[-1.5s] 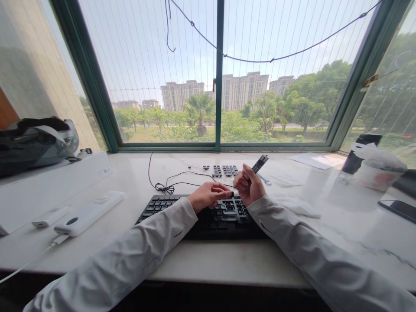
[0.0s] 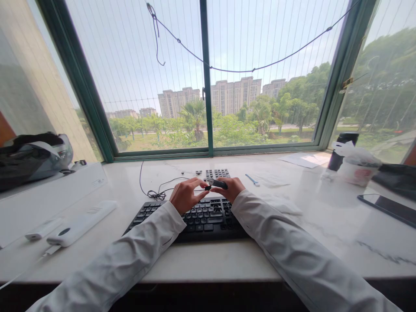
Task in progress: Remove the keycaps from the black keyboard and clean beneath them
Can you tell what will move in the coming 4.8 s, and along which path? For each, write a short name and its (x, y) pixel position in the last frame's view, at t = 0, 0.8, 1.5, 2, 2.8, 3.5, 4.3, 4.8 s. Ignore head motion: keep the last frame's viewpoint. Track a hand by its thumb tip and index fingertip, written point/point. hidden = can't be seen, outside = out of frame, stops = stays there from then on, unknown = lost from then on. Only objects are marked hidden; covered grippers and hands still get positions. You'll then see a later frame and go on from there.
black keycap puller tool: (218, 184) (236, 175) (236, 176) (236, 175) (236, 174) (235, 169) (228, 182) (228, 183)
small black keycap: (207, 188) (200, 172) (199, 173) (199, 173) hidden hidden hidden hidden
left hand: (208, 191)/(207, 187) (199, 175)/(198, 172) (199, 177)/(198, 173) (199, 177)/(198, 173) (208, 179)/(206, 177) (214, 200)/(210, 200) (219, 208)/(217, 212) (217, 208)/(212, 214)
right hand: (211, 188)/(212, 186) (241, 178)/(242, 179) (241, 179)/(241, 180) (241, 179)/(241, 180) (239, 177)/(240, 179) (227, 166)/(229, 175) (219, 177)/(223, 188) (219, 178)/(223, 190)

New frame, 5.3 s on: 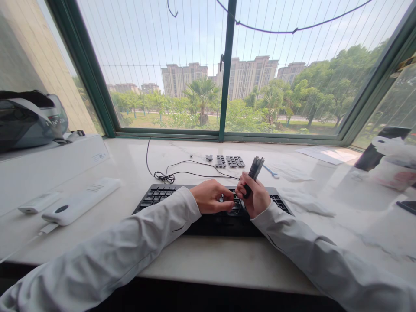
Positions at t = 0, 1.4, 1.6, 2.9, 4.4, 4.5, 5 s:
black keycap puller tool: (253, 175) (272, 168) (245, 171) (250, 168) stops
small black keycap: hidden (229, 183) (226, 176) (205, 168) (204, 157) hidden hidden
left hand: (233, 205)/(228, 209) (239, 190)/(233, 181) (237, 181)/(230, 178) (207, 172)/(204, 170) (205, 158)/(202, 160) (205, 161)/(202, 163) (209, 164)/(207, 161)
right hand: (241, 171)/(246, 185) (248, 168)/(256, 183) (234, 177)/(236, 178) (251, 171)/(252, 171) (256, 172)/(256, 172) stops

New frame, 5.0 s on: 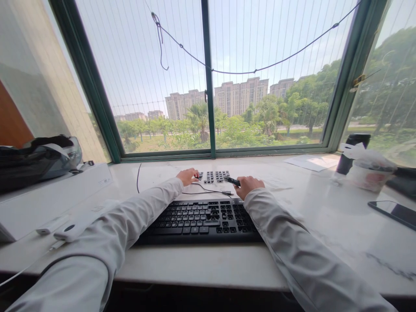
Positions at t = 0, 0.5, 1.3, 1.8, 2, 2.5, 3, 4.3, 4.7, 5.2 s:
black keycap puller tool: (233, 181) (233, 181) (233, 181) (235, 179) (235, 180) (235, 179) (236, 180) (244, 176) (249, 189) (248, 188)
black keyboard cable: (202, 188) (202, 188) (202, 188) (202, 188) (202, 188) (143, 202) (148, 197) (150, 193) stops
left hand: (199, 180)/(198, 178) (200, 180)/(199, 177) (200, 178)/(198, 175) (190, 188)/(187, 187) (184, 186)/(182, 188) (156, 198)/(155, 199) (157, 194)/(156, 193) (148, 194)/(152, 195) (209, 195)/(208, 194) (221, 199)/(219, 199)
right hand: (236, 185)/(238, 184) (236, 184)/(238, 184) (236, 186)/(238, 185) (237, 184)/(239, 183) (237, 183)/(240, 183) (238, 183)/(240, 183) (238, 184)/(241, 183) (244, 181)/(249, 180) (242, 194)/(256, 200) (245, 202)/(254, 203)

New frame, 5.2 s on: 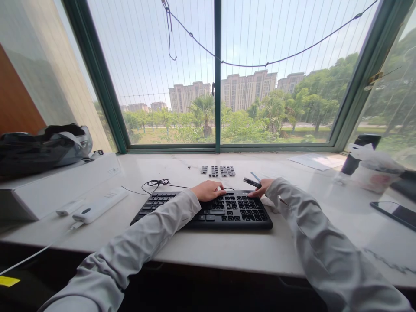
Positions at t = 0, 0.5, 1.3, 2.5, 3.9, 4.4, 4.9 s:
black keyboard: (203, 210) (198, 202) (204, 217) (209, 213) (204, 208) (206, 204) (206, 211)
black keycap puller tool: (252, 183) (263, 169) (331, 236) (297, 198) (291, 199) (274, 191) (261, 185)
left hand: (226, 192)/(223, 192) (225, 178)/(223, 174) (245, 214)/(241, 211) (241, 308)/(254, 310) (226, 282)/(232, 281) (190, 178)/(190, 178) (220, 170)/(219, 171)
right hand: (248, 196)/(258, 197) (253, 185)/(253, 181) (281, 227)/(280, 211) (273, 199)/(271, 187) (270, 197)/(270, 186) unknown

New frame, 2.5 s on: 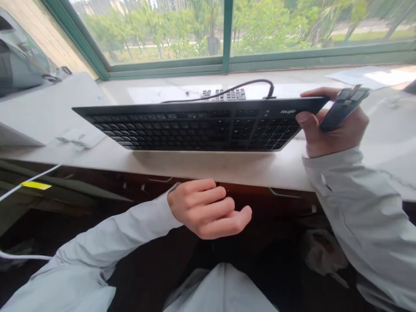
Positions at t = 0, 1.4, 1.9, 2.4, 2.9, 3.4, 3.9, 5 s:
black keyboard: (202, 126) (201, 128) (207, 132) (208, 138) (211, 144) (208, 146) stops
black keycap puller tool: (342, 108) (325, 116) (298, 110) (280, 106) (278, 118) stops
left hand: (234, 209)/(246, 211) (223, 193)/(228, 193) (182, 94)/(182, 96) (224, 78)/(223, 81) (217, 128)/(217, 130) (218, 133)/(220, 136) (218, 133)/(220, 137) (218, 125)/(222, 115)

